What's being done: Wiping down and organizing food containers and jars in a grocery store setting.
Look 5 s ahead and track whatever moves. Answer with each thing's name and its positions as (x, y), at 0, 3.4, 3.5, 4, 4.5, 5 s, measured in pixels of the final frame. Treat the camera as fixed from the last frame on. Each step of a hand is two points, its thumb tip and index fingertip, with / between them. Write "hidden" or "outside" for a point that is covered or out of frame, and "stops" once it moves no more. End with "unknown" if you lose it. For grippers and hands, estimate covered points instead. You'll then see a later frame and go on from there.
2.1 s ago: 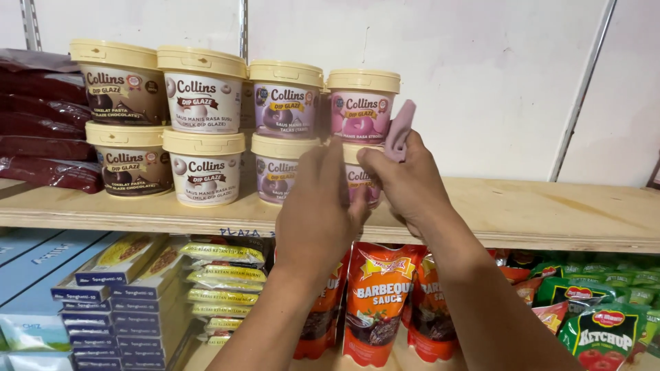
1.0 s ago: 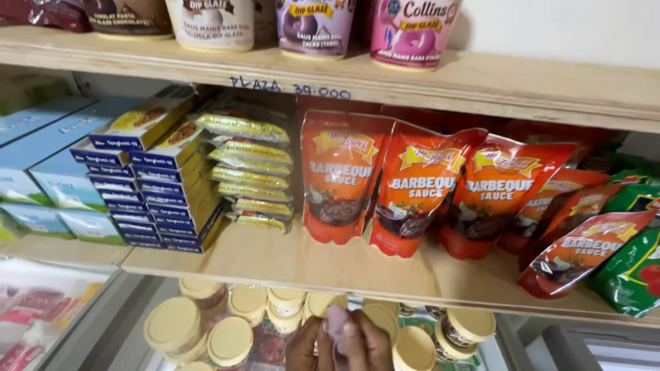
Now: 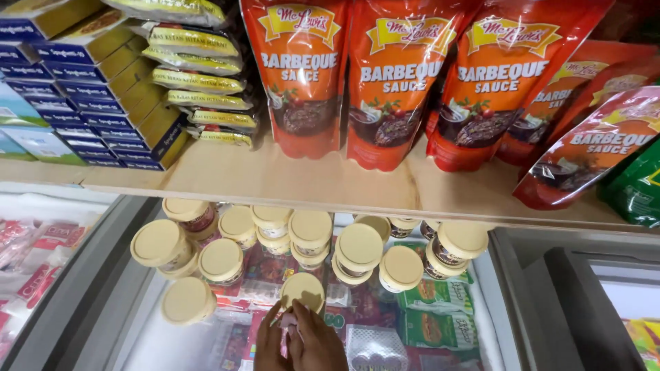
pink cleaning cloth: (290, 321) hidden (282, 324) (323, 274) (306, 282) (400, 320)
cream Collins dip glaze tub: (189, 302) hidden (232, 299) (256, 292) (274, 270) (373, 328)
right hand: (293, 332)/(295, 302) (271, 345)/(272, 344) (285, 317)/(287, 314) (322, 270)/(315, 270) (303, 283)/(297, 262) (418, 316)/(425, 293)

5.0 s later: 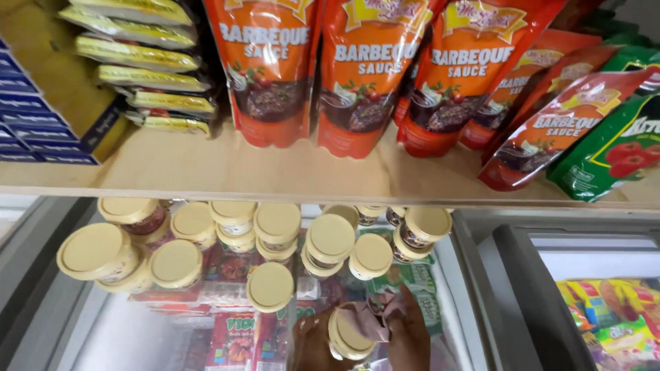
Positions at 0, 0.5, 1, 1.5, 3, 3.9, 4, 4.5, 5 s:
pink cleaning cloth: (375, 317) (379, 330) (350, 346) (349, 362) (338, 314) (344, 324) (341, 324) (356, 318) (339, 288)
left hand: outside/(334, 339) (309, 339)/(290, 303) (333, 341)/(342, 337) (323, 331)/(326, 329) (332, 341)/(318, 311) (328, 309)/(327, 302) (331, 307)/(328, 306) (355, 350)/(345, 297) (374, 336)/(371, 305)
right hand: (393, 312)/(399, 288) (399, 325)/(402, 299) (369, 330)/(369, 319) (408, 356)/(412, 358) (346, 344)/(349, 327) (348, 307)/(341, 295) (346, 305)/(338, 300) (367, 296)/(356, 303) (387, 312)/(378, 303)

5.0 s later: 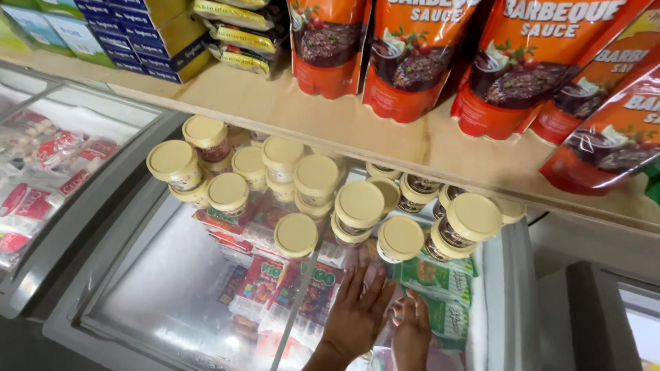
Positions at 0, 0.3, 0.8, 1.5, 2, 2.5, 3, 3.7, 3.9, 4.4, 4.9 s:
pink cleaning cloth: (367, 264) (379, 274) (390, 294) (376, 280) (361, 302) (354, 294) (391, 316) (503, 235) (472, 281) (570, 232) (503, 272)
cream Collins dip glaze tub: (359, 284) (359, 284) hidden hidden hidden hidden (380, 291) (423, 284) (432, 302) (510, 350) (481, 340)
left hand: (389, 314)/(392, 282) (397, 319)/(392, 291) (383, 310)/(377, 266) (381, 292)/(368, 257) (333, 288)/(342, 290) (357, 321)/(338, 274) (356, 268)/(388, 266) (360, 269)/(403, 251) (363, 280)/(398, 245) (482, 348)/(461, 268) (500, 327)/(433, 228)
right hand: (414, 302)/(408, 292) (402, 319)/(405, 306) (394, 323)/(406, 295) (387, 299)/(392, 281) (377, 293)/(385, 283) (359, 324)/(348, 265) (386, 307)/(382, 258) (585, 226)/(534, 192) (445, 307)/(445, 256) outside/(571, 217) (483, 292)/(510, 281)

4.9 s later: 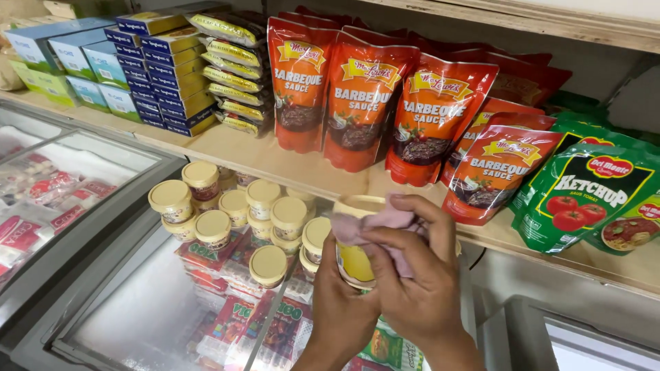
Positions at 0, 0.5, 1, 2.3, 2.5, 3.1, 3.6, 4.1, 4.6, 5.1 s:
pink cleaning cloth: (384, 229) (434, 225) (352, 218) (464, 206) (443, 194) (451, 208) (467, 215) (452, 266) (525, 71) outside
cream Collins dip glaze tub: (361, 247) (353, 227) (354, 275) (407, 245) (392, 241) (385, 242) (377, 231) (400, 213) (425, 35) outside
left hand: (393, 273)/(361, 219) (385, 257)/(336, 199) (403, 289)/(353, 220) (364, 238)/(388, 223) (409, 268)/(393, 222) (347, 242)/(387, 217) (351, 238)/(373, 208) (409, 242)/(379, 186) (457, 44)/(422, 11) outside
right hand: (376, 243)/(385, 231) (431, 234)/(440, 226) (345, 224)/(349, 211) (479, 229)/(479, 225) (454, 223)/(461, 219) (450, 229)/(442, 218) (445, 222)/(454, 212) (475, 255)/(469, 246) (482, 42)/outside outside

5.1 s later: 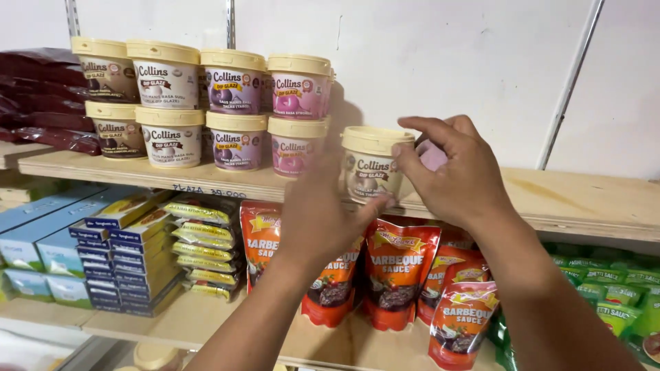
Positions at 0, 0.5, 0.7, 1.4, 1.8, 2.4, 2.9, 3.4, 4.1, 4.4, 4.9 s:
pink cleaning cloth: (432, 157) (386, 132) hidden hidden hidden (406, 168) outside outside outside outside outside
cream Collins dip glaze tub: (374, 165) (360, 141) (354, 137) (359, 133) (358, 131) (344, 136) (344, 136) hidden hidden hidden hidden
cream Collins dip glaze tub: outside outside outside outside outside outside outside outside (267, 367) (265, 365) outside
left hand: (391, 198)/(350, 147) (356, 208)/(331, 171) (349, 208)/(330, 170) (350, 209)/(332, 174) (350, 208)/(333, 174) (346, 212)/(328, 174) outside outside outside outside outside
right hand: (400, 151)/(403, 125) (359, 138)/(370, 120) (355, 134)/(364, 121) (370, 137)/(372, 124) (367, 136)/(366, 118) (391, 171)/(403, 182) outside outside outside/(280, 327) outside/(279, 330) outside

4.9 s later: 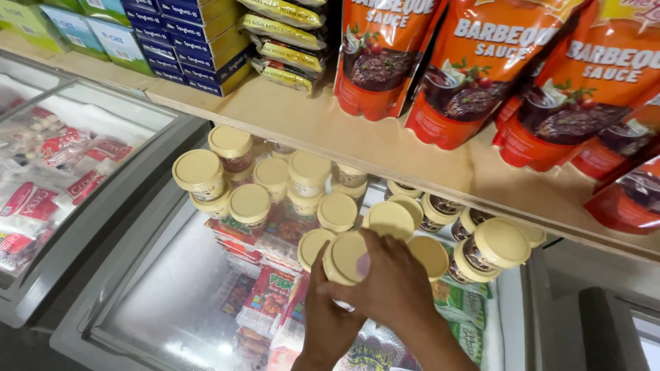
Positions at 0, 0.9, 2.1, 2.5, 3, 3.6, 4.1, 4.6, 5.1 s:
pink cleaning cloth: (363, 265) (377, 351) (481, 317) (581, 301) (512, 309) (516, 286) (541, 284) (487, 283) (549, 356)
cream Collins dip glaze tub: (348, 261) hidden outside hidden hidden outside outside outside outside
left hand: (372, 296)/(326, 245) (402, 359)/(382, 322) (523, 369)/(456, 295) outside/(520, 308) outside/(502, 321) (438, 308)/(464, 288) (463, 321)/(452, 298) (476, 341)/(465, 321) (405, 271)/(461, 285)
right hand: (330, 279)/(362, 219) (379, 356)/(382, 326) (527, 274)/(511, 233) (623, 270)/(514, 234) (516, 300)/(470, 279) (526, 308)/(503, 284) (555, 294)/(521, 264) (509, 291)/(474, 280) (565, 326)/(540, 320)

